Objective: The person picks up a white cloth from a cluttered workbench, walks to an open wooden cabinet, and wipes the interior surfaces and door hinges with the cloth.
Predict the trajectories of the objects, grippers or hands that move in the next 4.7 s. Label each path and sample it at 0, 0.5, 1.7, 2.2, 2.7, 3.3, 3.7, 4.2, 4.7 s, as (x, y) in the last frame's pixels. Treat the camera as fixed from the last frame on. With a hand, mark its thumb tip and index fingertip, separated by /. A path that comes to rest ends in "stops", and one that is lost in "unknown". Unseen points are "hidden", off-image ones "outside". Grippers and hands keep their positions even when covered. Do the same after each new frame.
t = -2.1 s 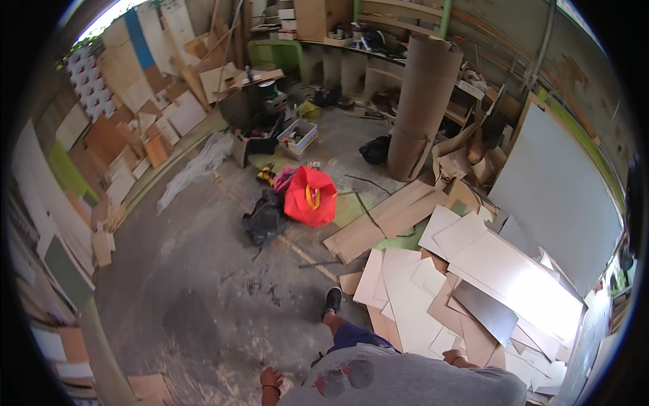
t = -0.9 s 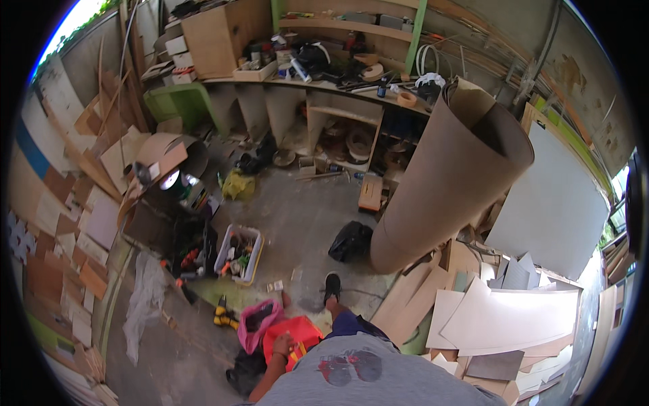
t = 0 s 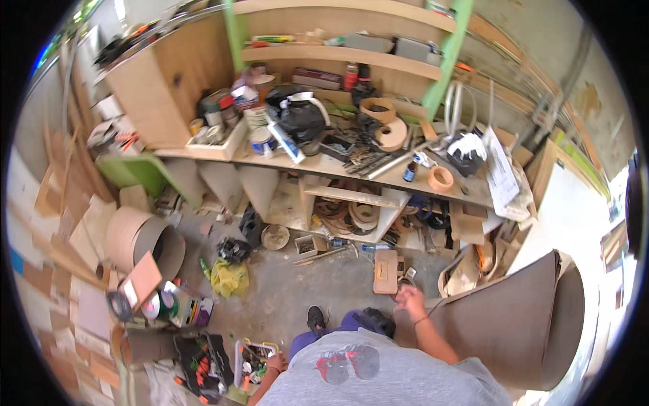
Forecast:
white cloth: (467, 146) (467, 146) (465, 159) (466, 154) (492, 154) (472, 152) (475, 149) (485, 132) (483, 156)
left hand: (284, 359)/(281, 357) (277, 307)/(276, 311) (283, 195)/(276, 196) (292, 129)/(275, 127) (262, 92)/(260, 86) (254, 99)/(250, 102) (267, 111)/(262, 112) (275, 120)/(273, 124) (289, 213)/(290, 214)
right hand: (402, 291)/(399, 288) (465, 165)/(466, 165) (469, 157)/(478, 154) (463, 158)/(473, 152) (502, 170)/(505, 168) (470, 162)/(473, 156) (476, 152)/(479, 151) (495, 125)/(497, 125) (500, 149)/(502, 153)

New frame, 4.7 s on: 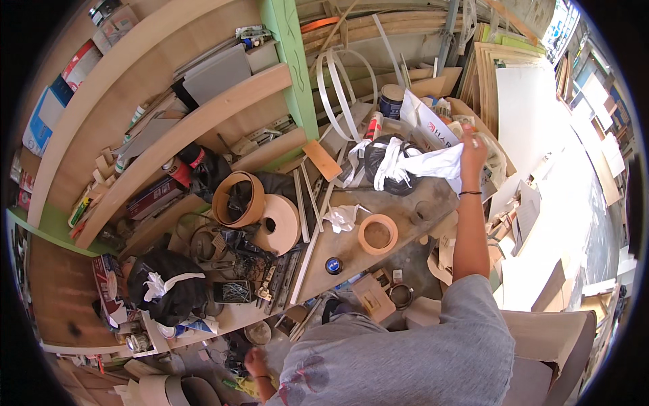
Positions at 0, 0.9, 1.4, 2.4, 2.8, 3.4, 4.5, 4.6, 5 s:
white cloth: (436, 162) (423, 158) (421, 136) (433, 69) (410, 89) (355, 393) outside outside outside
left hand: (255, 350)/(256, 348) (280, 364)/(282, 364) (278, 362)/(279, 362) (278, 368)/(280, 368) (279, 353)/(280, 353) (276, 343)/(286, 335) outside outside outside
right hand: (458, 134)/(461, 136) (427, 127)/(426, 125) (429, 102)/(428, 99) (458, 34)/(459, 38) (433, 36)/(436, 13) (371, 370)/(368, 361) outside outside outside

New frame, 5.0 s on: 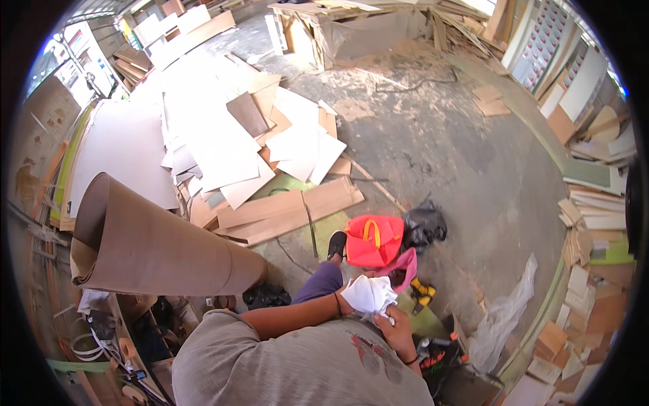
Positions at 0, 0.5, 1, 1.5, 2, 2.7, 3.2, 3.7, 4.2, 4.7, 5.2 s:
white cloth: (369, 294) (337, 175) (353, 129) (378, 78) (360, 45) (323, 23) (282, 21) (268, 15) (250, 17) (246, 12) (236, 11)
left hand: (375, 285)/(384, 284) (352, 181)/(355, 175) (355, 121)/(357, 120) (380, 75)/(375, 70) (363, 46)/(360, 43) (315, 25)/(325, 27) (279, 24)/(283, 23) (265, 17)/(268, 17) (251, 16)/(249, 20) (239, 14)/(241, 16) (236, 11)/(238, 12)
right hand: (375, 317)/(378, 317) (350, 192)/(355, 193) (361, 134)/(364, 139) (397, 79)/(399, 81) (360, 43)/(359, 38) (325, 20)/(320, 18) (286, 17)/(279, 16) (270, 12)/(270, 13) (252, 14)/(251, 16) (248, 9)/(247, 11) (236, 10)/(237, 11)

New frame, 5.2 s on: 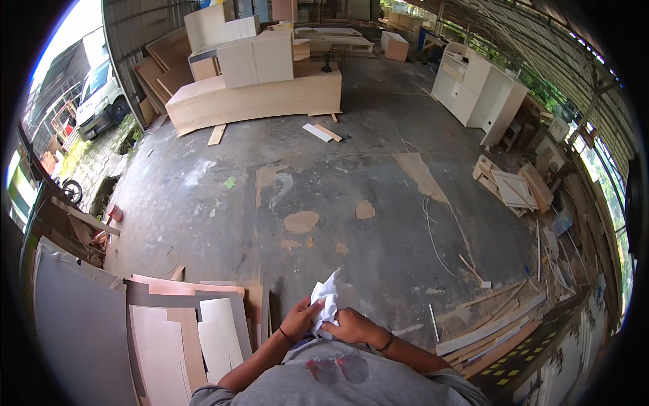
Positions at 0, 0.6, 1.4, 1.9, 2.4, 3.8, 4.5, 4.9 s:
white cloth: (326, 301) (314, 169) (278, 105) (275, 80) (274, 60) (252, 54) (244, 48) (265, 53)
white cloth: hidden hidden hidden hidden (248, 81) (238, 89) (236, 92) (216, 100)
left-hinged white cabinet door: (237, 64) (237, 64) (237, 64) (237, 64) (237, 64) (235, 53) (223, 79) (213, 83)
left hand: (323, 302)/(329, 304) (309, 170)/(314, 166) (270, 109)/(275, 112) (273, 80)/(280, 83) (248, 79)/(251, 80) (239, 87)/(240, 90) (235, 88)/(230, 94) (215, 94)/(211, 100)
right hand: (324, 325)/(324, 320) (317, 171)/(316, 175) (284, 94)/(282, 96) (274, 75)/(273, 78) (272, 56)/(271, 57) (248, 55)/(250, 54) (245, 49)/(242, 45) (265, 48)/(262, 43)

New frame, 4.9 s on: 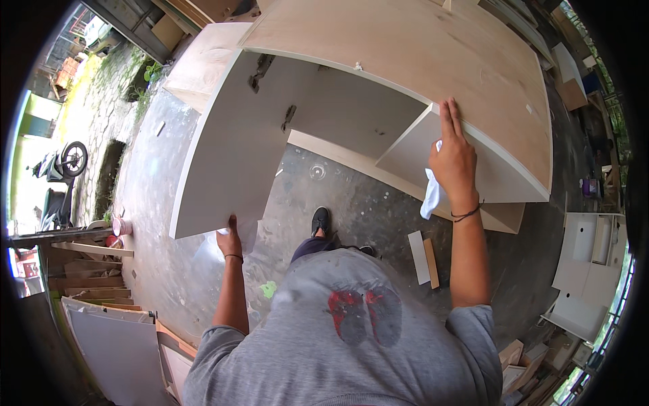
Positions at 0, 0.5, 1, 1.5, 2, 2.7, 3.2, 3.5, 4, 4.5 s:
white cloth: (432, 191) (408, 226) (427, 310) (448, 325) (392, 191) (375, 177) (382, 168) (386, 162) (384, 165) (381, 168)
white cloth: (239, 239) (233, 234) (274, 207) (280, 203) (265, 217) (264, 259) (270, 266) (270, 266) (274, 266) (267, 261)
right-hinged white cabinet door: (475, 171) (458, 201) (464, 242) (479, 248) (492, 250) stops
left hand: (234, 214)/(227, 215) (236, 217)/(230, 217) (280, 193)/(272, 191) (282, 189)/(279, 188) (264, 204)/(259, 203) (271, 261)/(265, 270) (280, 264)/(275, 273) (280, 262)/(273, 269) (284, 263)/(277, 271) (278, 260)/(272, 268)
right hand: (444, 141)/(447, 102) (448, 218)/(444, 196) (462, 303)/(457, 296) (481, 312)/(485, 306) (401, 169)/(401, 167) (370, 146)/(373, 149) (377, 133)/(384, 131) (380, 132)/(389, 132) (378, 138)/(386, 137) (382, 143)/(386, 146)

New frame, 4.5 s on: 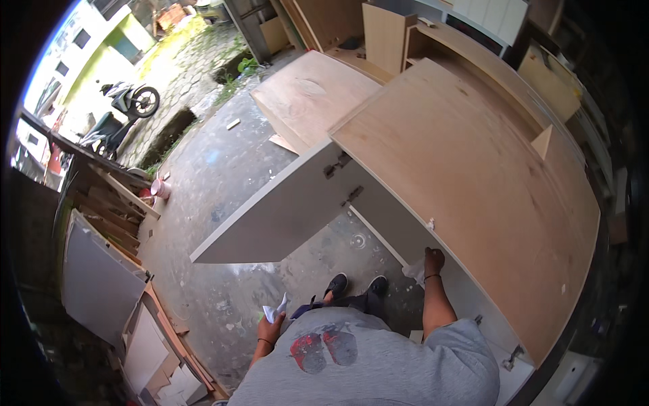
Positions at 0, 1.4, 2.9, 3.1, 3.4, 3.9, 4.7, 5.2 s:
white cloth: (415, 270) outside (470, 362) (405, 385) (412, 378) (431, 354) (408, 150) (411, 156)
white cloth: (275, 310) (336, 357) (312, 374) (310, 381) (304, 375) (298, 363) (324, 348) hidden
left hand: (285, 315)/(277, 317) (341, 359)/(337, 350) (314, 377)/(308, 378) (311, 385)/(306, 383) (301, 377)/(300, 375) (295, 361)/(295, 363) (327, 354)/(318, 351) (328, 358)/(319, 360)
right hand: (426, 247)/(429, 250) outside (483, 356)/(482, 354) (418, 377)/(413, 376) (378, 392)/(380, 391) (453, 366)/(449, 356) (410, 156)/(413, 143) (414, 149)/(418, 144)

